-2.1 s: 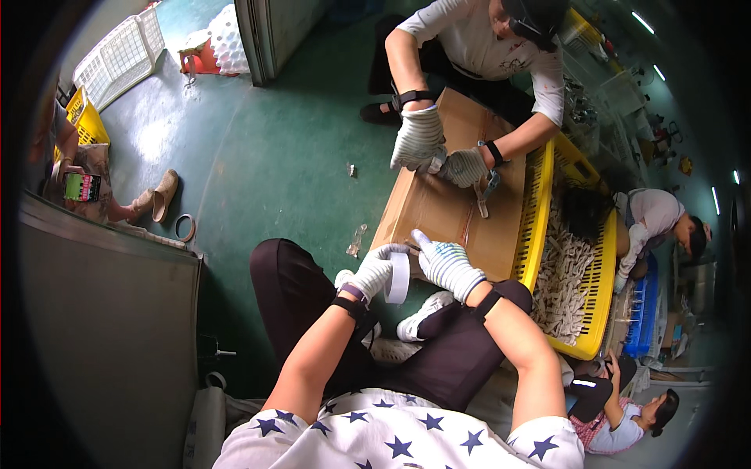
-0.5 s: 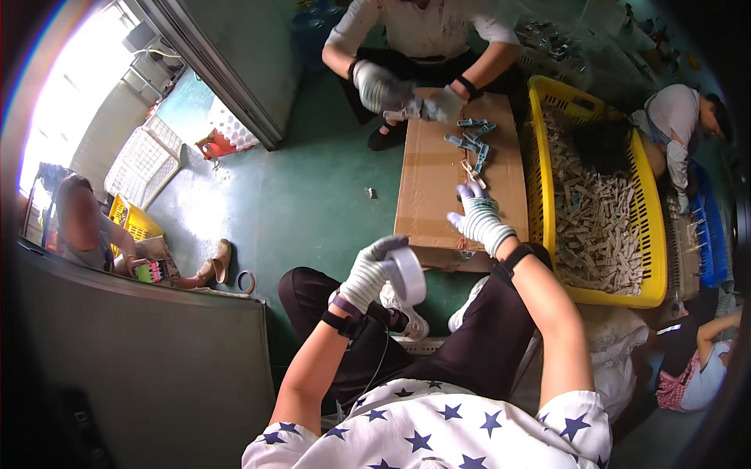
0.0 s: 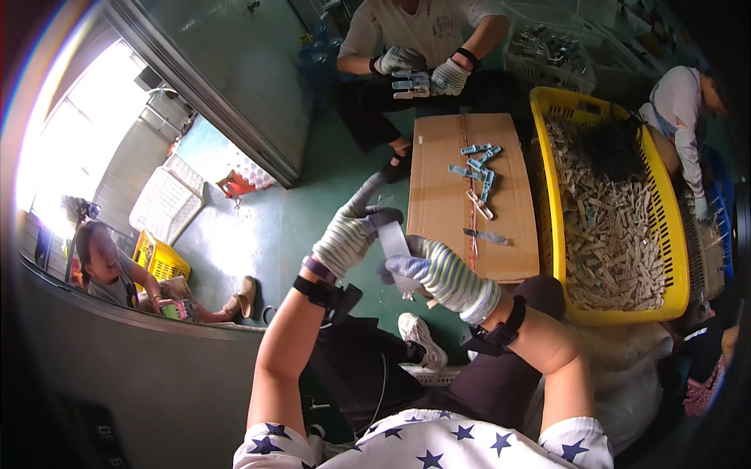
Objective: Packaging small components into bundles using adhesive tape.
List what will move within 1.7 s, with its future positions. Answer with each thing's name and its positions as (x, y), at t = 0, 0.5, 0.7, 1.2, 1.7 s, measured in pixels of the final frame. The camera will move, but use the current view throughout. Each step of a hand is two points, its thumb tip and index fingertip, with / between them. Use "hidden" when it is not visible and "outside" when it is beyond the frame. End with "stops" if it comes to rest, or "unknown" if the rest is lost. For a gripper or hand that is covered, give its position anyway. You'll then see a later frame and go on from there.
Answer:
roll of white tape: (397, 254) (393, 273) (412, 248) (405, 242) (415, 233)
left hand: (385, 218)/(384, 187) (395, 134)/(381, 124) (412, 123)/(405, 125) (427, 117)/(405, 121) (396, 143)/(402, 129)
right hand: (391, 261)/(381, 259) (398, 288)/(386, 280) (392, 274)/(389, 266) (387, 263)/(391, 253) (396, 251)/(396, 251)

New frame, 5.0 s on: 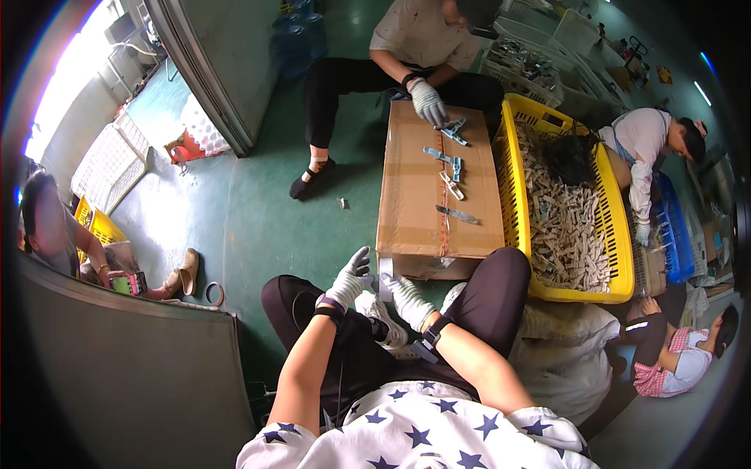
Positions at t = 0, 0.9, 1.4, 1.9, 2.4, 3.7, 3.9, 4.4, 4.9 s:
roll of white tape: (385, 279) (380, 272) (368, 281) (365, 287) (373, 287) (383, 286) (386, 285) (393, 288) (381, 282)
small round metal part with spindle: hidden hidden hidden hidden hidden (535, 169) (485, 148) (478, 151) (476, 149)
left hand: (371, 277)/(365, 251) (369, 268)/(379, 258) (374, 262)/(382, 259) (364, 275)/(374, 265) (374, 274)/(386, 268) (388, 264)/(393, 260) (389, 275)/(396, 262) (396, 277)/(402, 266) (385, 269)/(390, 260)
right hand: (384, 274)/(377, 273) (385, 284)/(386, 275) (569, 321)/(569, 322) (515, 337)/(516, 339) (510, 341)/(516, 337) (560, 178)/(560, 175) (502, 144)/(504, 144) (489, 161)/(499, 143) (513, 215)/(514, 207)

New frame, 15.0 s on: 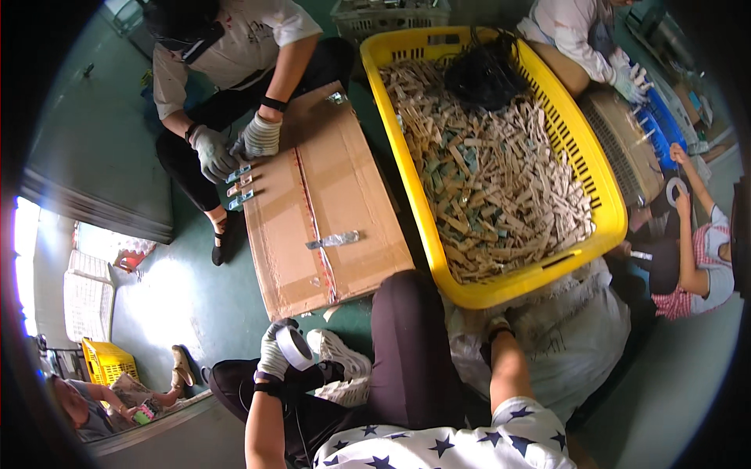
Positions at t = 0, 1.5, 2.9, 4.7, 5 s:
roll of white tape: (295, 347) (307, 346) (305, 344) (316, 348) (316, 355)
flat metal knife blade: (334, 240) (334, 240) (326, 240) (288, 316) (282, 314)
small round metal part with spindle: hidden (350, 148) (337, 140) stops
left hand: (284, 324)/(288, 323) (299, 327)/(303, 321) (301, 324)/(298, 313) (312, 332)/(310, 324) (311, 340)/(309, 331)
right hand: (480, 298)/(481, 292) (359, 132)/(360, 125) (348, 243)/(342, 219) (302, 313)/(304, 304) (297, 313)/(301, 308)

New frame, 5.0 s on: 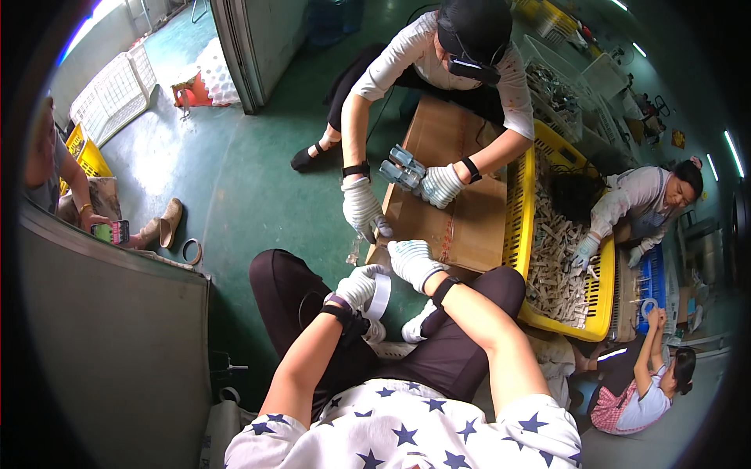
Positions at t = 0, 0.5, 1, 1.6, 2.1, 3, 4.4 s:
roll of white tape: (378, 295) (375, 292) (372, 289) (386, 263) (399, 229) (418, 195) (405, 193)
flat metal knife blade: (386, 244) (456, 265) (551, 323) (518, 254) (478, 242) stops
handful of beige and blue plastic clips: hidden hidden hidden hidden hidden (519, 264) (474, 176)
left hand: (386, 281)/(388, 273) (387, 277)/(387, 268) (383, 271)/(386, 265) (395, 240)/(401, 239) (402, 205)/(409, 204) (423, 173)/(428, 173) (415, 176)/(418, 169)
right hand: (396, 252)/(398, 251) (471, 272)/(471, 265) (545, 326)/(548, 320) (522, 265)/(519, 260) (529, 241)/(533, 236) (506, 274)/(506, 268) (481, 195)/(489, 179)

